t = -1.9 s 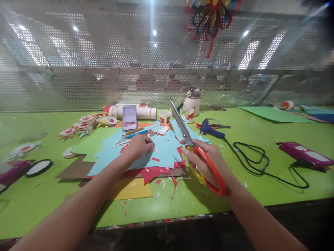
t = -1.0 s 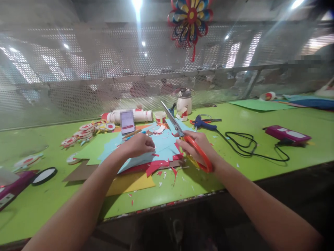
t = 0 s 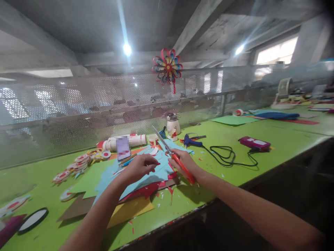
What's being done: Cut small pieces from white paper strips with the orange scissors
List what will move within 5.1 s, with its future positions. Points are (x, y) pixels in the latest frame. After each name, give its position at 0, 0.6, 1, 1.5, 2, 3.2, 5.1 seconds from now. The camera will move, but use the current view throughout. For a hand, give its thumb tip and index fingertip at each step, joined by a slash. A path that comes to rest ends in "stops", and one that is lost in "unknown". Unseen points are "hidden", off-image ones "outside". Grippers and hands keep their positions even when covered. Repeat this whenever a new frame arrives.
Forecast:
orange-handled scissors: (171, 153) (160, 150) (165, 150) (169, 145) (168, 145) (158, 163) (168, 148)
small white and red paper strip: hidden (155, 156) (160, 157) (159, 154) (158, 154) (131, 142) hidden
left hand: (155, 166)/(159, 167) (156, 158)/(153, 155) (160, 158)/(157, 158) (158, 154)/(159, 152) (159, 153)/(159, 157) (129, 139)/(129, 142) (161, 166)/(162, 167)
right hand: (165, 156)/(165, 155) (155, 160)/(150, 151) (161, 160)/(155, 151) (163, 154)/(160, 147) (161, 155)/(159, 146) (154, 169)/(154, 171) (166, 155)/(162, 151)

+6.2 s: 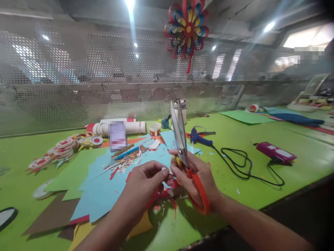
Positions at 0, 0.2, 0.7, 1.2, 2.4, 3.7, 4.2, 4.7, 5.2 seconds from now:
orange-handled scissors: (184, 159) (180, 155) (171, 174) (171, 176) hidden (169, 173) (179, 162) (185, 156) (183, 156)
small white and red paper strip: (170, 175) (163, 167) (133, 146) (134, 147) (132, 147) (140, 147) (164, 165) (170, 171) (172, 177)
left hand: (173, 169)/(170, 176) (164, 162)/(163, 168) (136, 144)/(137, 146) (136, 144)/(137, 146) (135, 145)/(136, 149) (138, 145)/(144, 147) (164, 164)/(164, 170) (172, 171)/(171, 179) (176, 177)/(170, 182)
right hand: (173, 169)/(170, 155) (171, 165)/(168, 154) (166, 187)/(164, 186) (171, 187)/(161, 182) unknown

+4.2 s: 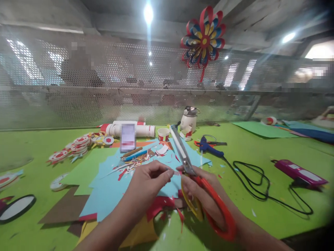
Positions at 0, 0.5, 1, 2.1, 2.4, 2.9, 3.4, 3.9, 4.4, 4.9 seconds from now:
orange-handled scissors: (190, 172) (196, 166) (195, 166) (181, 186) (181, 185) (180, 184) (180, 185) (180, 185) (182, 180) (189, 176)
small white and red paper strip: (175, 173) (180, 180) (182, 187) (157, 154) (157, 154) (157, 154) (157, 154) (157, 154) (158, 153) (176, 194)
left hand: (175, 171)/(175, 178) (183, 180)/(181, 188) (187, 187)/(180, 192) (159, 156)/(159, 159) (159, 157)/(159, 160) (159, 157)/(159, 160) (159, 157)/(158, 164) (159, 156)/(160, 162) (159, 156)/(160, 162) (183, 204)/(180, 205)
right hand: (183, 176)/(177, 172) (185, 179)/(183, 164) (185, 179)/(181, 163) (179, 196)/(168, 190) (179, 197)/(168, 190) (178, 197)/(168, 188) (178, 196)/(168, 188) (178, 197)/(168, 190) (181, 187)/(171, 184) (183, 192)/(176, 178)

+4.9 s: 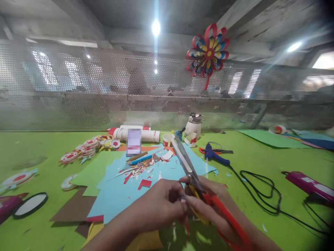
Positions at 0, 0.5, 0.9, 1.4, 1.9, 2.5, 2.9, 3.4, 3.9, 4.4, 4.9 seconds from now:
orange-handled scissors: (196, 183) (203, 182) (200, 179) (193, 185) (191, 178) (190, 177) (189, 178) (185, 186) (182, 192) stops
small white and red paper strip: (183, 200) (186, 189) (187, 183) (182, 182) (178, 177) (172, 171) (169, 165) (148, 151) stops
left hand: (190, 211)/(187, 212) (193, 193)/(188, 196) (191, 185)/(187, 193) (186, 177)/(181, 185) (180, 170)/(178, 177) (177, 170)/(174, 176) (172, 165)/(170, 169) (149, 149)/(147, 151) stops
right hand: (190, 198)/(183, 184) (191, 192)/(186, 176) (189, 187)/(185, 174) (184, 191)/(177, 182) (185, 187)/(180, 180) (184, 183)/(180, 174) (184, 184)/(180, 176) (179, 195)/(177, 190) (175, 205)/(177, 205) (176, 203)/(173, 201) (176, 203)/(172, 198)

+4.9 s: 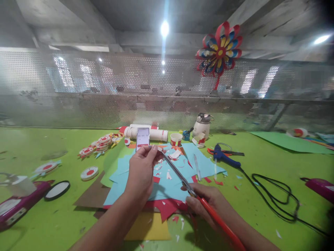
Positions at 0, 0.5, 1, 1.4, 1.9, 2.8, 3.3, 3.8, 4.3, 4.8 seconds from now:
right hand: (185, 198)/(181, 194) (185, 198)/(181, 195) (185, 199)/(180, 195) (185, 199)/(181, 196) (185, 198)/(181, 195) (189, 200)/(182, 201) (191, 201)/(183, 200) (189, 200)/(183, 201) (188, 203)/(183, 202) (189, 199)/(186, 207)

